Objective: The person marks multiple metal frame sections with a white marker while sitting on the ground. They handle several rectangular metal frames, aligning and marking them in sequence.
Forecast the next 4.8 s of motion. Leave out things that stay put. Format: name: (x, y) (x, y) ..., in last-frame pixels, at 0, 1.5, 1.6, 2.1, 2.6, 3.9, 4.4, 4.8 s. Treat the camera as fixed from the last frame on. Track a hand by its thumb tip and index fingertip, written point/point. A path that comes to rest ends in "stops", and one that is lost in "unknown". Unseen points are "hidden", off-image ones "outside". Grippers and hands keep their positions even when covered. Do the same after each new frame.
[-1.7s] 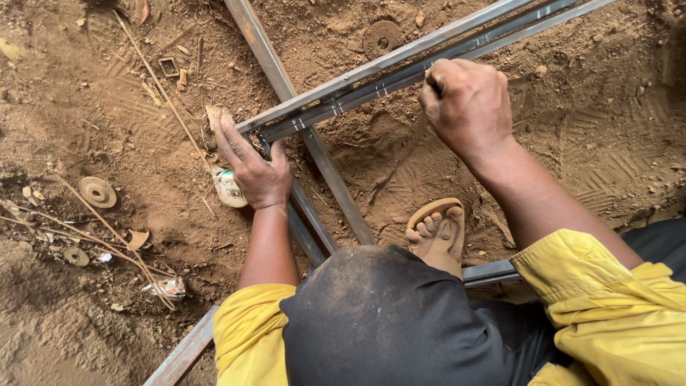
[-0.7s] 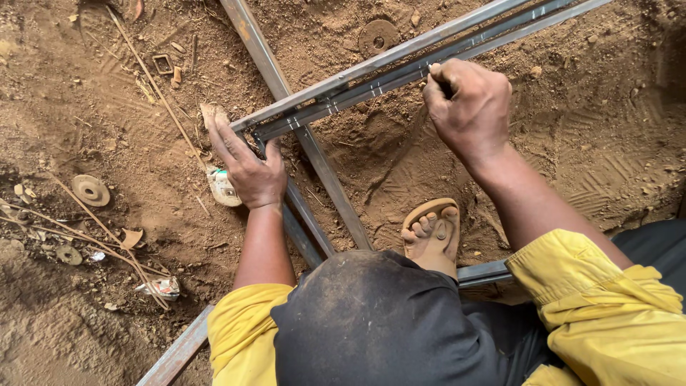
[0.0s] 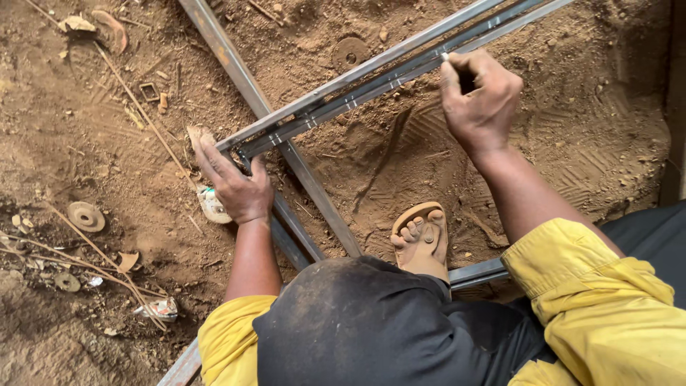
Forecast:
white chalk marker: (445, 57) (507, 41) (492, 40) (468, 31) hidden (453, 43) (486, 34) (513, 26)
thin metal rod with white marks: (443, 53) (454, 39) (457, 35) (454, 33) (452, 39) (444, 41) stops
left hand: (257, 151)/(198, 142) (266, 144)/(223, 126) (268, 141)/(224, 123) (262, 140)/(215, 124) (264, 143)/(216, 127) (257, 144)/(213, 128) (259, 144)/(217, 127) (266, 144)/(221, 127)
right hand: (451, 60)/(453, 65) (509, 41)/(515, 37) (495, 43)/(500, 38) (470, 34)/(471, 32) (478, 61)/(481, 75) (454, 44)/(457, 47) (469, 72)/(469, 88) (519, 34)/(519, 28)

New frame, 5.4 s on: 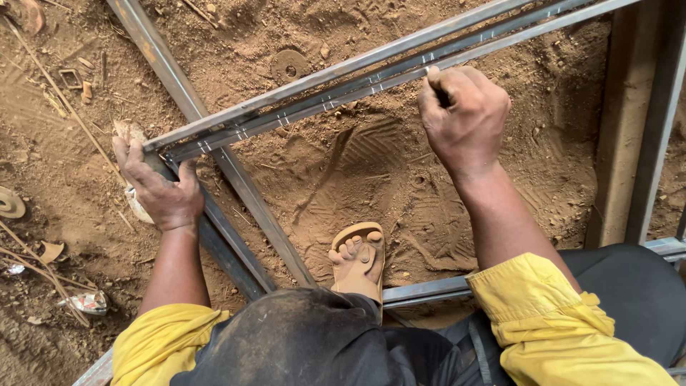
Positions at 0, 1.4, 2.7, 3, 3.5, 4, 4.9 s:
white chalk marker: (431, 71) hidden hidden hidden hidden hidden (447, 86)
thin metal rod with white marks: (375, 80) (388, 102) (381, 90) (384, 104) (388, 109) (376, 113) (376, 99)
left hand: (185, 159)/(134, 143) (194, 180)/(194, 187) (195, 183)/(192, 188) (194, 183)/(193, 192) (322, 141)/(348, 147) (312, 138)/(315, 138) (312, 122)/(313, 125)
right hand: (433, 69)/(434, 84) (554, 61)/(531, 90) (496, 107)/(484, 96) (519, 50)/(509, 78) (526, 56)/(513, 81) (516, 63)/(502, 91) (448, 95)/(450, 95)

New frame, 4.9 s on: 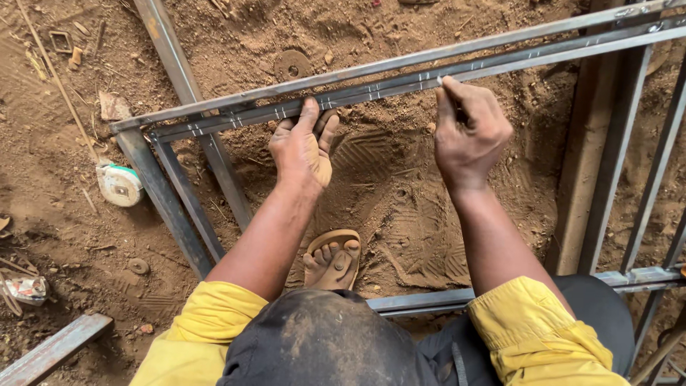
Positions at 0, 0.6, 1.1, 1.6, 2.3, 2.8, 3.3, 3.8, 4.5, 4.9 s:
white chalk marker: (441, 80) (431, 77) (483, 77) (503, 63) (517, 67) (512, 65) (546, 54) (526, 54) (587, 36) (595, 32)
thin metal rod with white marks: (373, 89) (374, 83) (379, 82) (389, 84) (386, 84) (389, 83) (391, 83) (392, 79) stops
left hand: (309, 101)/(309, 105) (309, 95)/(310, 100) (317, 95)/(318, 99) (332, 93)/(330, 98) (328, 93)/(327, 98) (331, 93)/(330, 98) (336, 90)/(336, 95) (336, 89)/(336, 93) (344, 84)/(347, 87) (341, 83)/(344, 86)
right hand: (440, 89)/(443, 89) (433, 76)/(433, 88) (483, 83)/(489, 74) (505, 65)/(507, 67) (517, 69)/(521, 65) (520, 69)/(518, 80) (552, 55)/(553, 55) (528, 58)/(530, 57) (591, 41)/(593, 37) (572, 76)/(568, 71)

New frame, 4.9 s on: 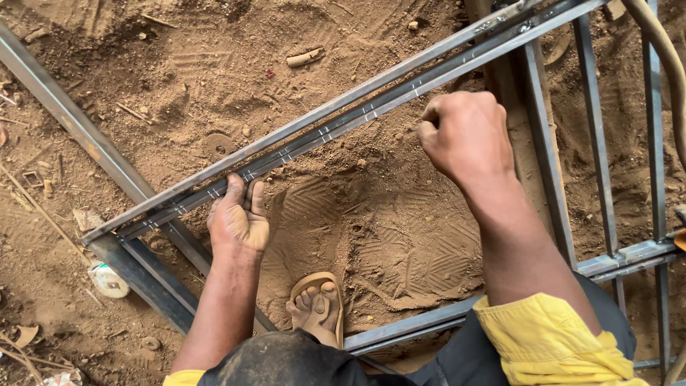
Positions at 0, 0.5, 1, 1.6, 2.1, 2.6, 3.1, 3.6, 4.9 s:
white chalk marker: (420, 87) (426, 82) (457, 82) (483, 50) (494, 42) (484, 44) (481, 50) (471, 59) (516, 131)
thin metal rod with white marks: (284, 153) (284, 150) (281, 149) (285, 149) (282, 148) (282, 147) (281, 148) (279, 149) (291, 179)
left hand: (232, 177)/(237, 177) (232, 173)/(238, 174) (228, 174)/(232, 174) (235, 169)/(241, 170) (232, 168)/(238, 169) (233, 169)/(238, 168) (233, 168)/(239, 169) (231, 168)/(238, 168) (244, 205)/(254, 208)
right hand: (428, 123)/(423, 119) (430, 88)/(431, 82) (458, 82)/(462, 80) (488, 50)/(489, 49) (499, 44)/(499, 42) (487, 40)/(489, 41) (485, 53)/(487, 49) (478, 63)/(474, 70) (528, 175)/(515, 169)

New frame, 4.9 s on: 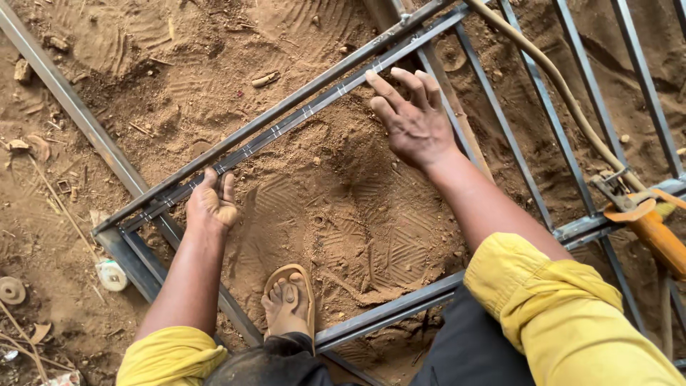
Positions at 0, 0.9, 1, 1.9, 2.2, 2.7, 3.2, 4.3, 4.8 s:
white chalk marker: (370, 73) (356, 46) (355, 45) (361, 38) (359, 37) hidden hidden hidden hidden
thin metal rod with white marks: (247, 150) (240, 139) (239, 138) (238, 135) (238, 134) (230, 140) (206, 138) outside outside
left hand: (207, 168)/(216, 172) (200, 152)/(207, 155) (199, 153)/(206, 154) (198, 149)/(205, 151) (198, 147)/(205, 149) (188, 155)/(194, 156) (131, 177)/(143, 180) outside outside
right hand: (389, 106)/(381, 104) (360, 44)/(360, 43) (360, 44)/(360, 44) (365, 39)/(366, 37) (362, 36)/(362, 36) (404, 161)/(398, 146) outside outside unknown

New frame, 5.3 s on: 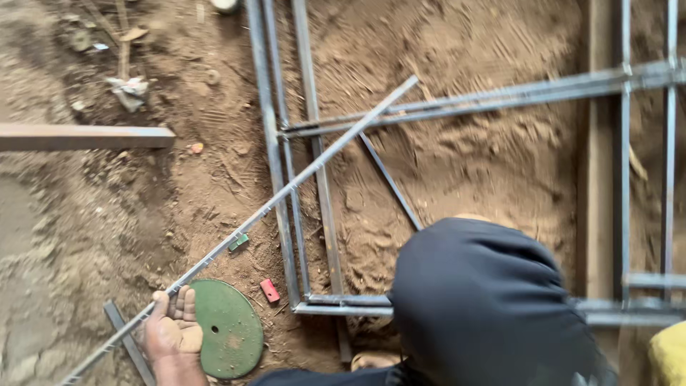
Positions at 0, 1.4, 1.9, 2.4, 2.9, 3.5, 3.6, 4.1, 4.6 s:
thin metal rod with white marks: (230, 240) (219, 197) (316, 265) (362, 278) (444, 301) (455, 280) (453, 281) (444, 286) (480, 307)
left hand: (158, 296)/(164, 295) (96, 264)/(107, 265) (178, 281)/(189, 282) (288, 283)/(296, 287) (372, 292)/(378, 290) (447, 295)/(451, 306) (450, 295)/(445, 298) (439, 306)/(423, 300) (417, 310)/(411, 303)
right hand: (610, 239)/(642, 234) outside (663, 296)/(676, 273) (559, 324)/(561, 296) (592, 303)/(608, 303) (575, 279)/(576, 282) (572, 273)/(571, 278) (555, 273)/(560, 276) (652, 346)/(657, 343)

